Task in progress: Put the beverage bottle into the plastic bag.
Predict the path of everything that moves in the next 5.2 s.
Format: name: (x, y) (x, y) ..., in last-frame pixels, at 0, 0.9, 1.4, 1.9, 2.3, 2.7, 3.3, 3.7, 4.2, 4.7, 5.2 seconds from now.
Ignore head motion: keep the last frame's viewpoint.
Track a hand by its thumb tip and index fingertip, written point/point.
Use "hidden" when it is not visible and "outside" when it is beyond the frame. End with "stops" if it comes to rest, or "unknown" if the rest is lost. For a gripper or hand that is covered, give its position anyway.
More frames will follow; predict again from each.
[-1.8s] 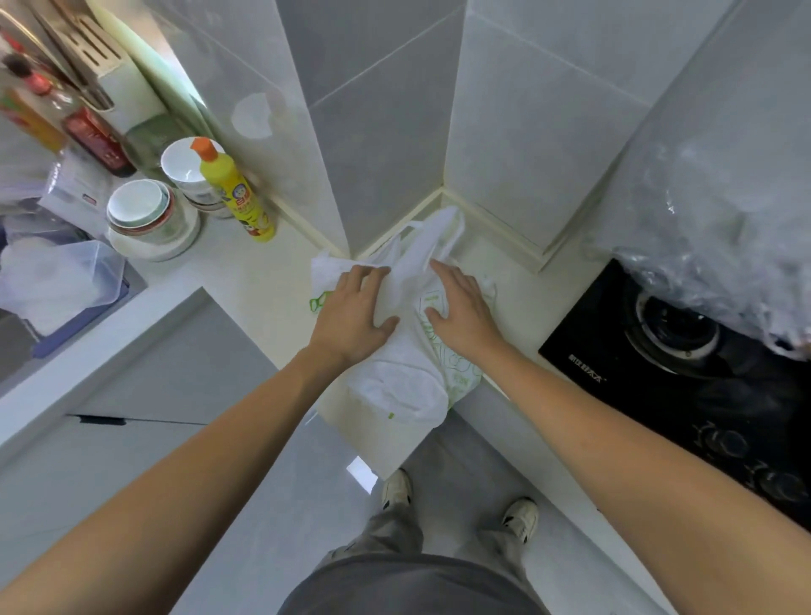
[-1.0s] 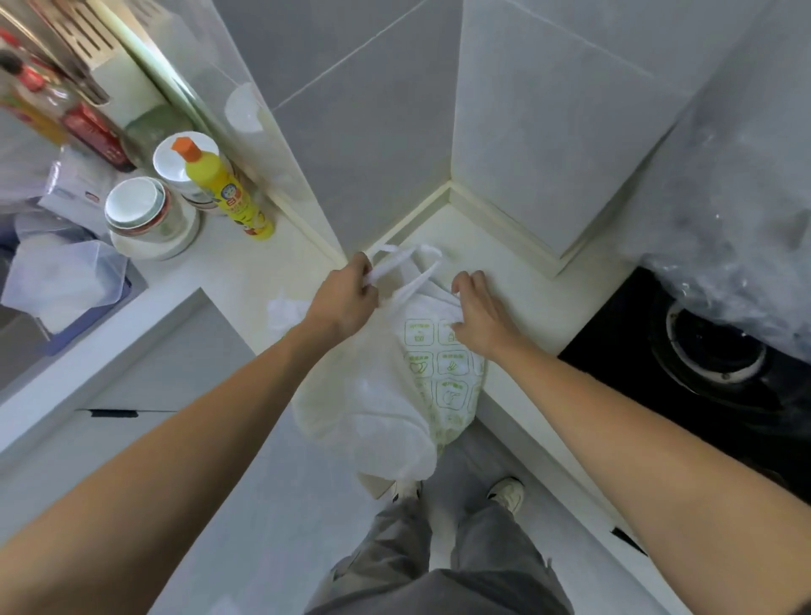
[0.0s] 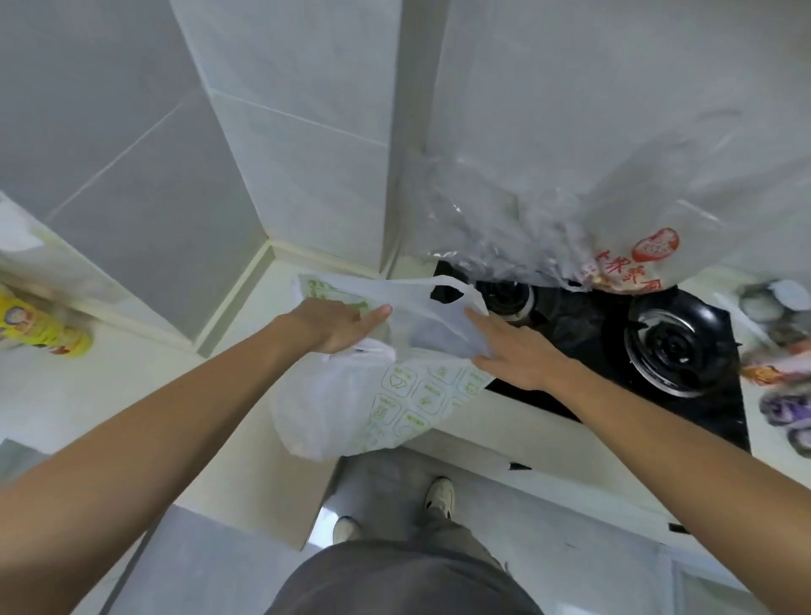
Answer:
white plastic bag with green print: (378, 374) (394, 407) (378, 386) (379, 366) (369, 325) (346, 368) (348, 384) (346, 388) (350, 368) (347, 362) (354, 369)
left hand: (391, 307)/(361, 345) (378, 396)/(362, 417) (332, 402)/(296, 403) (307, 359)/(281, 345) (293, 378)/(288, 297) (259, 412)/(271, 339) (273, 389)/(265, 386) (265, 391)/(252, 364) (267, 374)/(265, 315) (260, 364)/(252, 365) (271, 393)/(275, 332)
right hand: (476, 357)/(470, 308) (454, 382)/(457, 368) (485, 343)/(500, 344) (475, 345)/(488, 318) (460, 348)/(445, 291) (430, 351)/(447, 359) (384, 374)/(397, 382) (395, 407)/(405, 375) (381, 383)/(394, 322) (391, 352)/(395, 349) (389, 385)/(385, 324)

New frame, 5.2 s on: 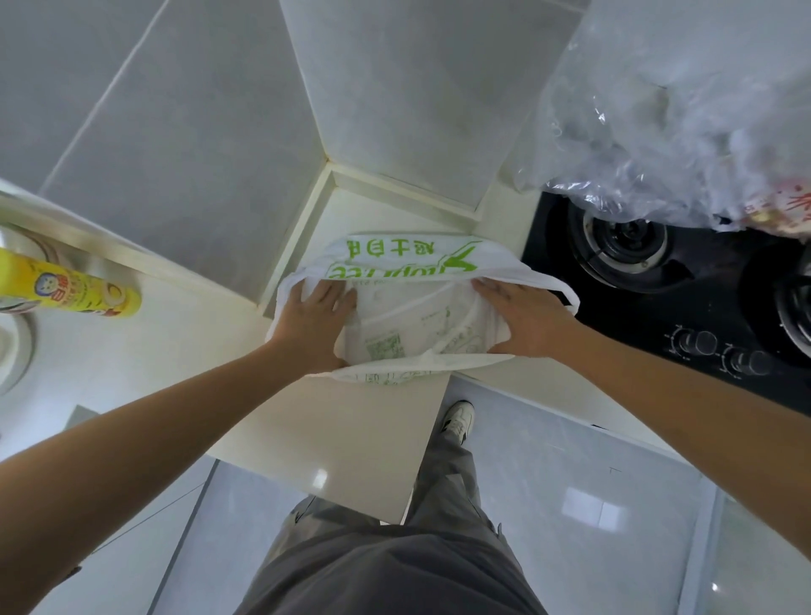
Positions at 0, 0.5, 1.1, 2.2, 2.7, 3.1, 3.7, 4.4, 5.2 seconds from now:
white plastic bag with green print: (416, 308) (408, 286) (412, 285) (415, 281) (428, 280) (391, 259) stops
left hand: (351, 361)/(348, 288) (334, 318)/(347, 285) (349, 303)/(353, 271) (358, 326)/(356, 258) (388, 280)/(377, 216) (546, 353)/(546, 273) outside outside outside
right hand: (487, 355)/(481, 279) (502, 299)/(478, 290) (484, 319)/(477, 281) (492, 330)/(490, 250) (483, 295)/(506, 245) (643, 388)/(694, 330) outside outside outside

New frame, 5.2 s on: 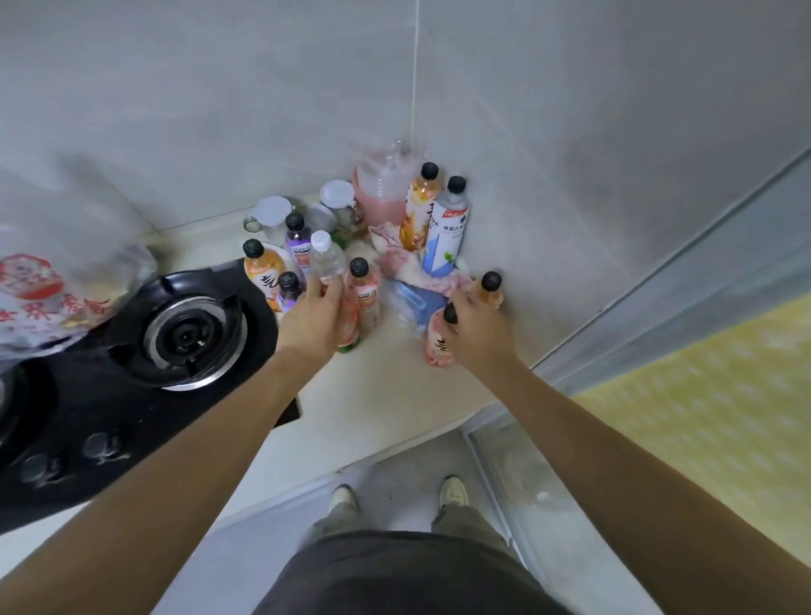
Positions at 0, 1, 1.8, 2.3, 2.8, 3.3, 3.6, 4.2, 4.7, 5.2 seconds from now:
red drink bottle with red cap: (346, 321) outside outside outside outside outside outside outside stops
pink drink bottle with black cap and bold lettering: (440, 339) (60, 563) outside outside outside outside outside outside outside outside
left hand: (341, 312)/(336, 293) outside outside outside outside outside outside outside outside outside
right hand: (439, 314)/(455, 308) outside outside outside outside outside outside outside outside outside

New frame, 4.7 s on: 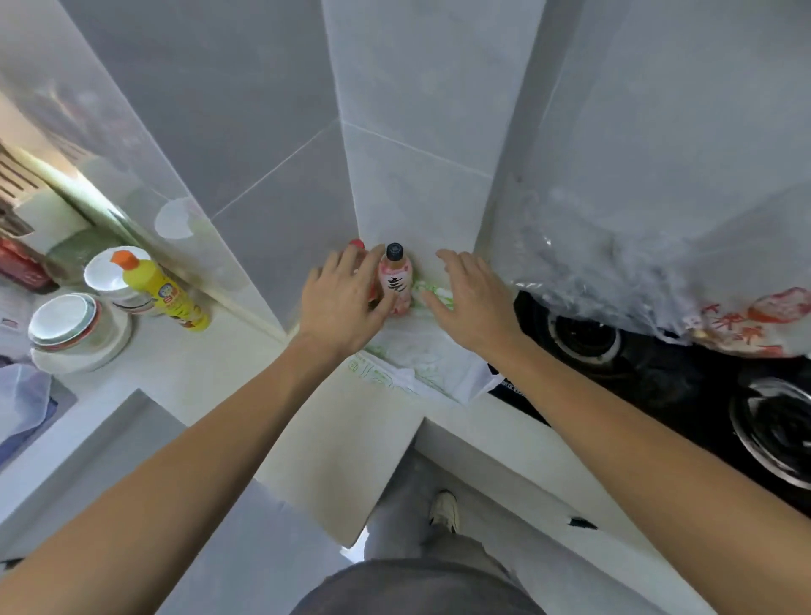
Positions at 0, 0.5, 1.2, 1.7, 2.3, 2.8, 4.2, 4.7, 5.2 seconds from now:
pale pink drink bottle with black cap: outside outside outside outside outside outside (457, 427) (432, 315) (430, 288)
orange drink bottle with black cap: outside outside outside outside outside outside (506, 412) (464, 325) (452, 298)
left hand: (392, 293)/(377, 253) (601, 454)/(593, 384) outside outside outside outside (461, 390)/(437, 393) (433, 295)/(418, 291) (432, 274)/(423, 268)
right hand: (426, 290)/(442, 258) (641, 471)/(685, 436) outside outside outside outside (502, 380)/(523, 375) (458, 302)/(475, 300) (451, 279)/(467, 276)

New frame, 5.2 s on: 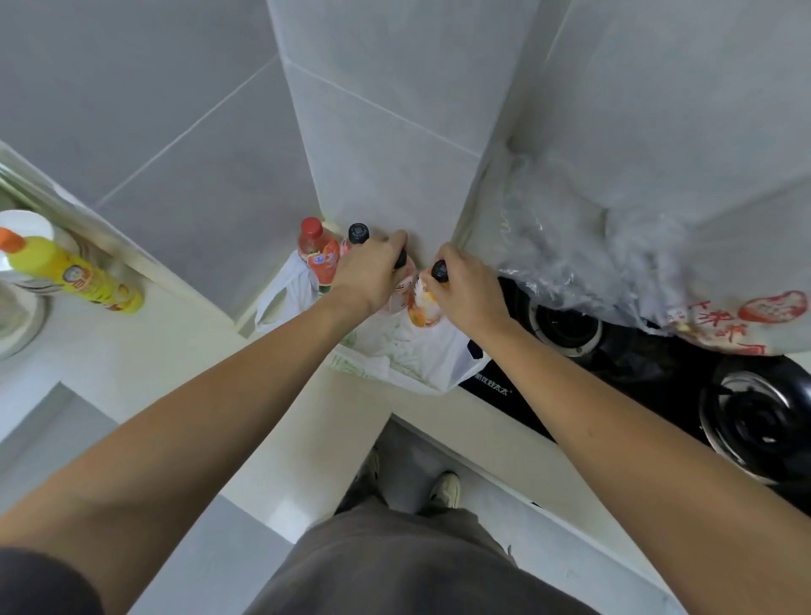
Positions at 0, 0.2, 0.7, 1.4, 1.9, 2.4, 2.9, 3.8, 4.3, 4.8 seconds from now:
left hand: (403, 264)/(392, 258) (404, 262)/(394, 255) (408, 266)/(397, 241) (783, 476)/(803, 415) outside outside outside outside outside outside
right hand: (425, 273)/(444, 270) (428, 272)/(447, 270) (437, 278)/(457, 269) (801, 504)/outside outside outside outside outside outside outside

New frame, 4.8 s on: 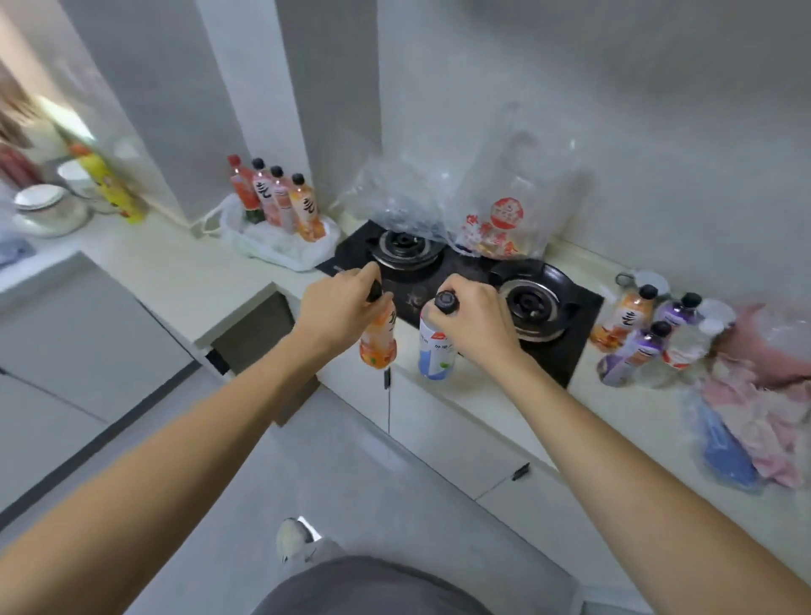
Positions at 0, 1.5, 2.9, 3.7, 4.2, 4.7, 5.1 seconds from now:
amber drink bottle with black cap: (378, 332) (243, 209) (243, 216) stops
blue and white drink bottle: (437, 340) (262, 210) stops
purple drink bottle with black cap: (634, 355) (634, 355) (634, 355) (634, 355) (634, 355) (638, 353) (599, 342)
clear water bottle with white cap: (679, 350) (679, 350) (679, 350) (679, 350) (679, 350) (684, 349) (641, 338)
left hand: (390, 290)/(368, 289) (225, 173)/(222, 167) (321, 237)/(341, 224) (564, 363)/(585, 338) (670, 331)/(679, 311) (674, 337)/(666, 319) (631, 309)/(613, 308)
right hand: (430, 307)/(445, 308) (240, 175)/(248, 172) (335, 261)/(361, 254) (593, 391)/(636, 386) (705, 351)/(737, 331) (704, 327)/(716, 326) (654, 304)/(665, 302)

